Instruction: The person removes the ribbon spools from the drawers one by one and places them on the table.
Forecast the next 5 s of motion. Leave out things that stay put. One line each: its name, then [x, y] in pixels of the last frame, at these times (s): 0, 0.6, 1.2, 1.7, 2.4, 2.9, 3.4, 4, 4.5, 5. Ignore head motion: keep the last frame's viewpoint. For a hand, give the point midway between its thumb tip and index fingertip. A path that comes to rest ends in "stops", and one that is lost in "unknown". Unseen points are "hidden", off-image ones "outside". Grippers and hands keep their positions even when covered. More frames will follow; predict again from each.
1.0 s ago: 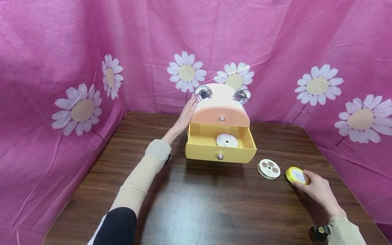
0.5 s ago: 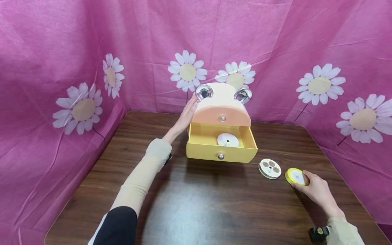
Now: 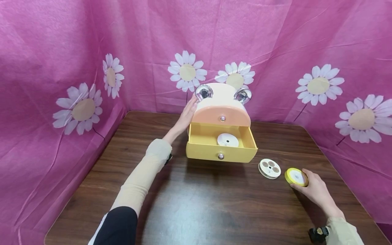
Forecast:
white ribbon spool: [228, 141] [228, 141] [228, 141] [228, 141] [227, 141] [226, 140] [230, 138] [242, 135] [264, 133] [282, 137]
right hand: [305, 179] [288, 141] [238, 138] [237, 146] [232, 146] [230, 146] [240, 145] [247, 140] [270, 134] [290, 137]

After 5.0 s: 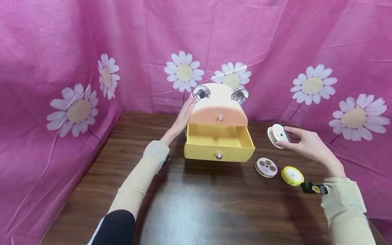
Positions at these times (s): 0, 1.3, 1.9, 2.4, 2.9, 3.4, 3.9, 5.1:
white ribbon spool: [279, 136] [278, 153] stops
right hand: [286, 136] [285, 159] [283, 161] [283, 158] [286, 143] [250, 155] [225, 160] [221, 147]

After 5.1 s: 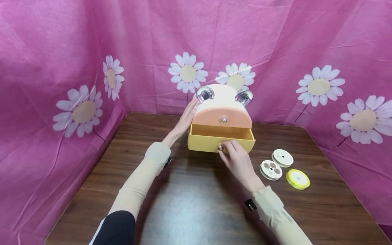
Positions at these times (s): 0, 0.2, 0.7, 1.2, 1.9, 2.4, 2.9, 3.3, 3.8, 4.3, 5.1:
right hand: [225, 149] [224, 146] [224, 140] [223, 136] [223, 137] [223, 136] [224, 137] [224, 139] [222, 149] [220, 150] [222, 147]

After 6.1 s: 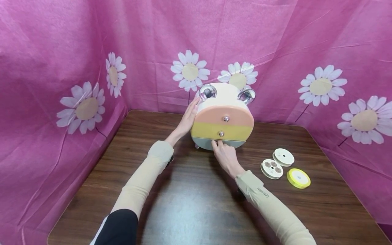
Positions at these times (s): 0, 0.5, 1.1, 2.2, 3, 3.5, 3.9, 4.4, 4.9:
gray-green drawer: [218, 145] [218, 147] [219, 154] [219, 157] stops
white ribbon spool: hidden [216, 143] [216, 155] [217, 159] stops
right hand: [222, 146] [222, 154] [222, 170] [224, 177] [223, 156] [225, 159] stops

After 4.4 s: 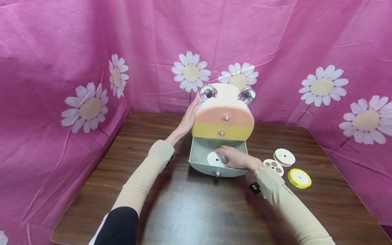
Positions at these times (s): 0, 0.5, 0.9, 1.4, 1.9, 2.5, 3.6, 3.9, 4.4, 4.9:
white ribbon spool: [217, 159] [218, 158] [224, 153] [237, 144] [255, 137] [269, 137] [259, 145] [257, 147] stops
right hand: [224, 160] [224, 159] [230, 154] [243, 146] [261, 139] [277, 139] [265, 149] [264, 151] stops

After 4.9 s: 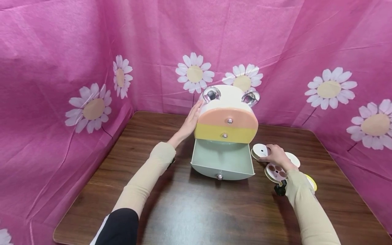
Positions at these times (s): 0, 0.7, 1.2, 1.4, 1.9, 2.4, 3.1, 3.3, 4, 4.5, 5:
gray-green drawer: [222, 161] [222, 161] [222, 161] [222, 161] [222, 161] [222, 161] [222, 159] [222, 159] [223, 156] [223, 152] [223, 150]
right hand: [267, 155] [268, 154] [276, 149] [276, 150] [252, 167] [230, 180] [225, 178] [226, 178] [227, 171] [228, 165] [226, 158]

